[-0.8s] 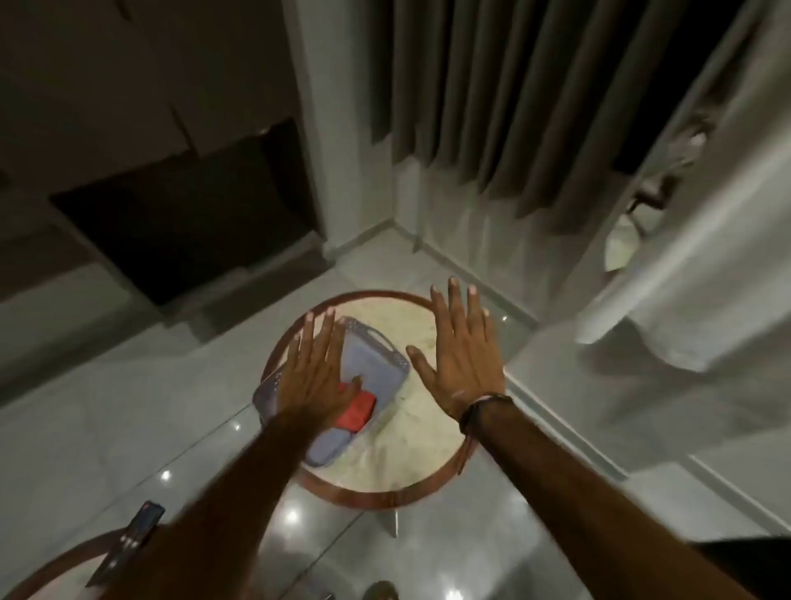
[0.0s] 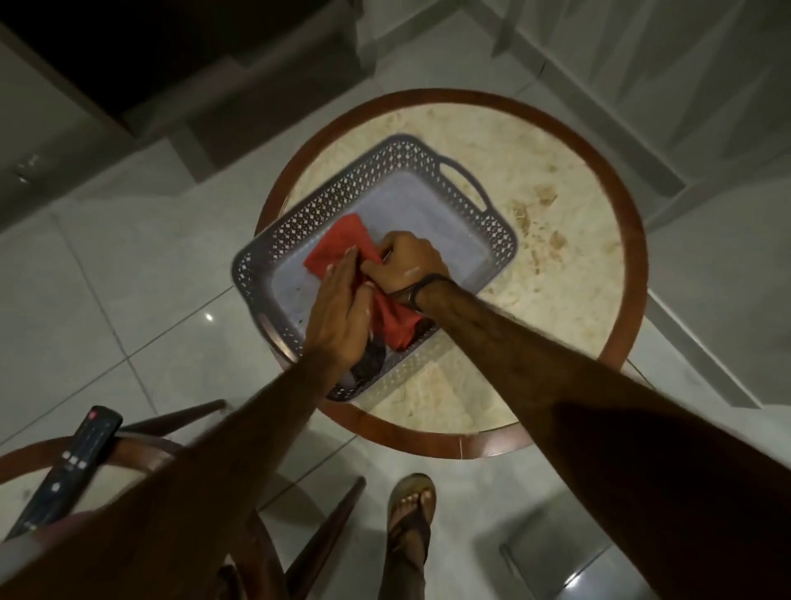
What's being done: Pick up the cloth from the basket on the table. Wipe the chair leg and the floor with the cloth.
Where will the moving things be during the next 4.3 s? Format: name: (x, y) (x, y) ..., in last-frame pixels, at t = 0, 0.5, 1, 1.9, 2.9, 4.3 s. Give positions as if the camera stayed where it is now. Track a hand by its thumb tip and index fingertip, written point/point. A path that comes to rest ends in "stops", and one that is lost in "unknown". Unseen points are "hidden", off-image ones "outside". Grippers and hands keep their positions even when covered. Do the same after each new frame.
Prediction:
red cloth: (366, 280) outside outside outside outside (549, 544)
left hand: (360, 283)/(346, 260) (535, 481)/(654, 592) outside outside outside (535, 562)/(535, 516)
right hand: (362, 266)/(377, 263) outside/(526, 549) outside outside outside outside/(710, 599)

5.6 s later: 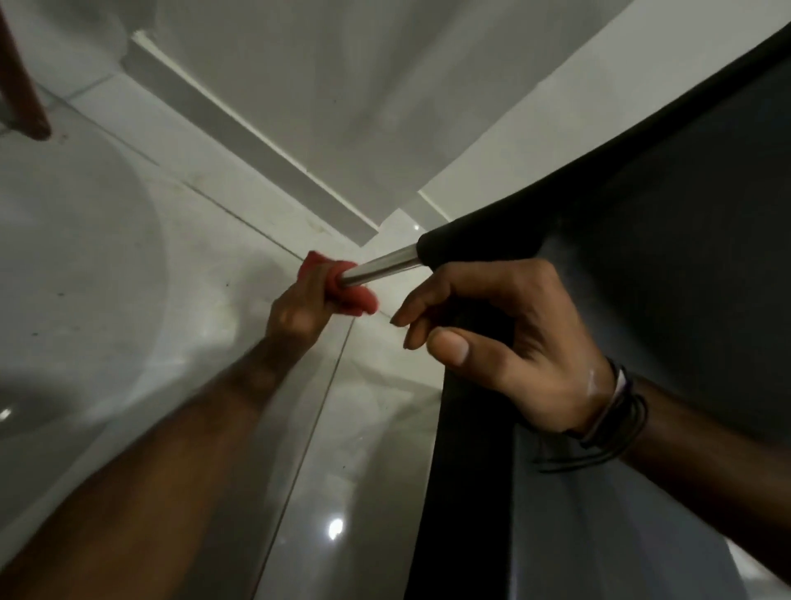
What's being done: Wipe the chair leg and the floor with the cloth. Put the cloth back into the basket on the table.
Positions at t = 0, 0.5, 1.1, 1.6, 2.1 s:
red cloth: hidden (315, 296) (363, 283) (307, 298) (348, 262)
right hand: (430, 317)/(403, 315) (438, 321)/(408, 310) (437, 318)/(408, 310) (434, 312)/(408, 311) (375, 300)/(398, 194)

